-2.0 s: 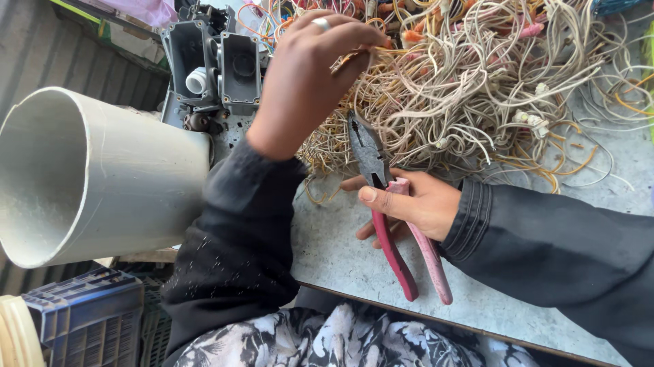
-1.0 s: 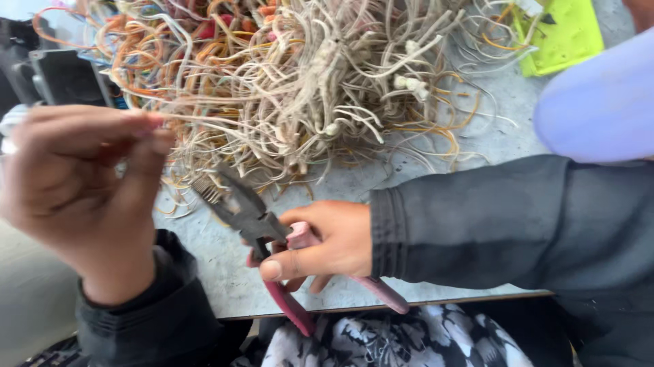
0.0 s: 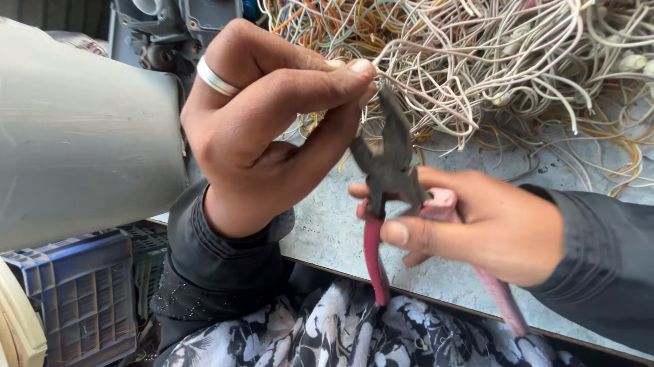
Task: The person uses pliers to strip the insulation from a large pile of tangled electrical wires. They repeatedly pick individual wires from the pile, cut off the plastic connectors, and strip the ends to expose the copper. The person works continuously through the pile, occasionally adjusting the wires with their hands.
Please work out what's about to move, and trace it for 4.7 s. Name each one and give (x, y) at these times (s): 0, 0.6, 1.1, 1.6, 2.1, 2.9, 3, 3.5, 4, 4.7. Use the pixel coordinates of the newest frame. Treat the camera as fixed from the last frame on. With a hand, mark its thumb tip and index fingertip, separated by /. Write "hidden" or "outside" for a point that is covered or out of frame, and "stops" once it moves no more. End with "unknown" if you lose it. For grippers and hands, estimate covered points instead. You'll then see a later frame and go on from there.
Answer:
pliers with red and pink handles: (399, 199) (422, 171) (419, 166) (418, 167) (428, 168) (420, 179) (421, 181) (427, 181) (414, 190) (420, 190)
thin wire with red connector: (386, 51) (391, 79) (393, 104) (385, 104) (388, 116) (394, 137) (397, 137) (391, 139) (379, 137) (387, 152)
left hand: (362, 84)/(356, 77) (360, 114)/(366, 96) (370, 127)/(375, 111) (374, 126)/(378, 108) (380, 126)/(379, 107) (383, 139)/(392, 118) (384, 138)/(391, 120) (377, 144)/(384, 128) (369, 147)/(366, 130) (376, 159)/(379, 139)
right hand: (393, 230)/(365, 193) (413, 199)/(388, 176) (414, 190)/(373, 170) (409, 183)/(374, 181) (398, 202)/(381, 195) (397, 205)/(376, 155) (397, 206)/(376, 153) (406, 198)/(382, 151) (405, 214)/(387, 176) (404, 202)/(385, 163)

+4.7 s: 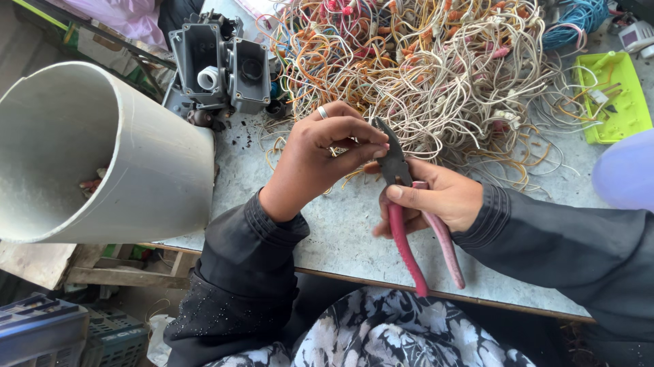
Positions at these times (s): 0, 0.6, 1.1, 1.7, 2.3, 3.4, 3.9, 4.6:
pliers with red and pink handles: (402, 185) (398, 186) (400, 197) (463, 136) (490, 149) (470, 152) (463, 158) (464, 156)
thin wire with red connector: (387, 145) (331, 117) hidden hidden hidden hidden hidden hidden
left hand: (380, 151)/(383, 137) (326, 122)/(317, 115) (118, 152)/(84, 137) (438, 140)/(444, 133) (425, 158)/(436, 132) (385, 165)/(401, 143) (375, 144)/(366, 125) (382, 163)/(399, 136)
right hand: (393, 189)/(374, 171) (386, 203)/(386, 179) (411, 228)/(391, 169) (477, 182)/(464, 121) (552, 221)/(530, 227) (522, 218)/(511, 210) (521, 223)/(509, 217) (522, 219)/(506, 212)

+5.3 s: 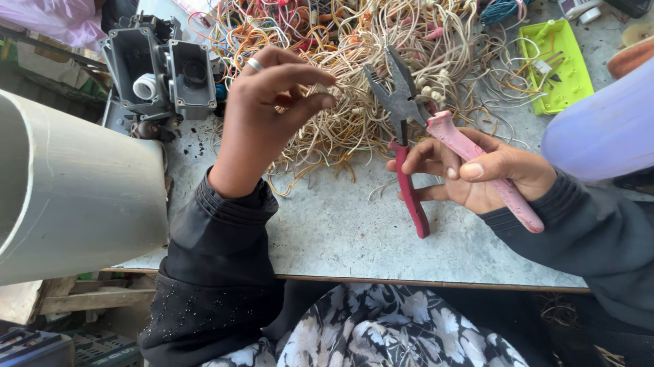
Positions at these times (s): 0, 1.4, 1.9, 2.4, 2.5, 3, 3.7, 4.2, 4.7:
pliers with red and pink handles: (412, 122) (395, 122) (384, 137) (389, 135) (390, 134) (396, 129) (397, 124) (392, 123) (399, 130)
white wire with white plastic connector: (333, 92) (363, 79) (322, 45) (342, 63) (339, 63) (343, 62) (366, 85) (363, 85) (367, 91)
left hand: (331, 97)/(330, 79) (354, 92)/(353, 73) (314, 55)/(309, 49) (332, 70)/(333, 62) (331, 70)/(330, 62) (334, 70)/(333, 56) (360, 99)/(354, 85) (358, 100)/(351, 88) (362, 107)/(357, 94)
right hand: (469, 173)/(419, 148) (435, 194)/(399, 149) (440, 225)/(389, 183) (446, 197)/(401, 166) (448, 191)/(407, 160) (456, 184)/(407, 148) (440, 183)/(410, 153) (439, 163)/(409, 137) (416, 187)/(387, 167)

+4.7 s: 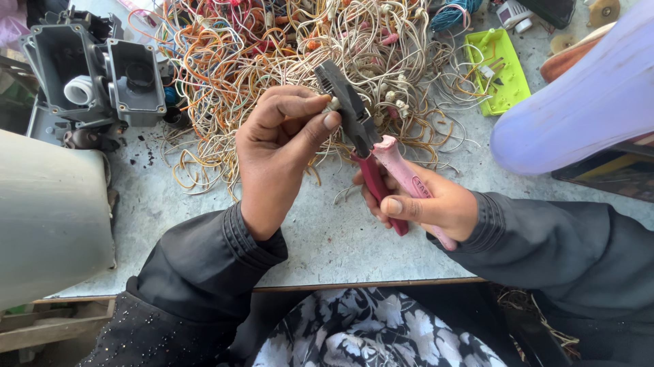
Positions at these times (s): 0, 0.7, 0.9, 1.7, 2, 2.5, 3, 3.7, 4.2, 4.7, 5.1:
pliers with red and pink handles: (368, 143) (362, 146) (364, 147) (357, 148) (361, 141) (354, 151) (353, 163) (359, 168) (361, 161) (358, 177) (365, 148)
white wire with white plastic connector: (334, 104) (340, 106) (343, 108) (353, 119) (321, 106) (301, 85) (297, 82) (305, 100) (298, 87) (269, 47) hidden
left hand: (329, 120)/(323, 107) (336, 117)/(328, 109) (334, 117)/(329, 104) (343, 119)/(350, 109) (324, 102)/(318, 99) (302, 82)/(298, 75) (286, 87)/(290, 67) (300, 105)/(306, 88) (292, 91)/(297, 75) (253, 64)/(252, 35) (21, 171)/outside
right hand: (388, 203)/(357, 178) (374, 208)/(356, 191) (375, 198)/(353, 182) (374, 195)/(357, 173) (380, 188)/(353, 173) (385, 207)/(350, 166) (383, 215)/(349, 175) (395, 206)/(345, 193) (383, 208)/(360, 195) (377, 225)/(353, 195) (393, 198)/(358, 166)

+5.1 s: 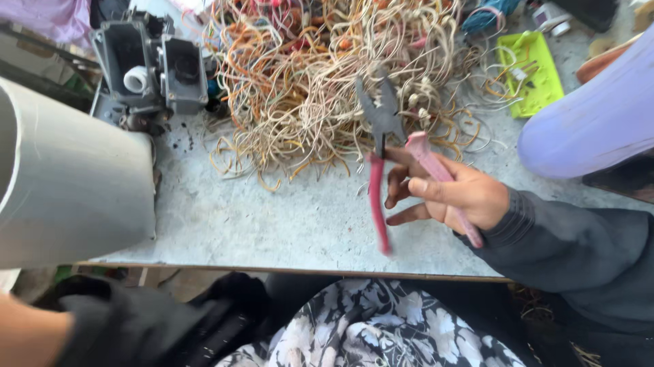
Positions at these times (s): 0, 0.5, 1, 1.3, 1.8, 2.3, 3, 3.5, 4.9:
pliers with red and pink handles: (390, 136) (400, 138) (386, 152) (382, 151) (439, 105) (396, 139) (399, 141) (387, 155) (400, 154)
white wire with white plastic connector: hidden hidden (349, 91) (344, 93) (340, 109) (356, 112) (340, 80) (367, 102) (384, 115)
left hand: (93, 139)/(77, 119) (338, 122)/(363, 123) (346, 100)/(336, 87) (339, 82)/(319, 100) (336, 101)/(332, 87) (347, 122)/(354, 105) (328, 80)/(335, 64) (356, 110)/(358, 91) (372, 118)/(373, 105)
right hand: (415, 183)/(383, 154) (426, 188)/(385, 152) (416, 192)/(378, 170) (414, 192)/(378, 167) (447, 163)/(420, 113) (421, 187)/(387, 154) (425, 187)/(391, 156) (423, 202)/(388, 166) (425, 203)/(392, 162)

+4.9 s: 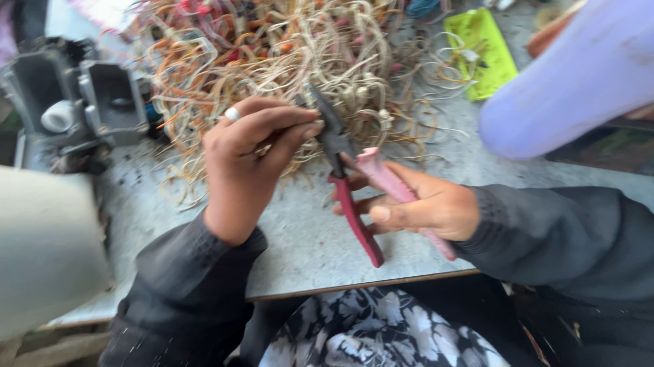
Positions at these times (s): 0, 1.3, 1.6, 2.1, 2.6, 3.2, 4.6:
pliers with red and pink handles: (346, 159) (338, 148) (340, 150) (342, 140) (355, 141) (349, 148) (349, 156)
white wire with white plastic connector: (320, 123) (294, 104) (300, 108) (303, 101) (307, 106) (306, 110) (317, 119)
left hand: (308, 128)/(305, 114) (282, 111)/(282, 98) (295, 121)/(286, 107) (298, 109)/(293, 105) (306, 115)/(296, 103) (301, 122)/(298, 104) (308, 126)/(309, 110)
right hand: (377, 209)/(342, 166) (373, 208)/(349, 151) (370, 210)/(349, 156) (360, 208)/(346, 154) (359, 215)/(355, 162) (361, 210)/(352, 182) (372, 202)/(341, 162)

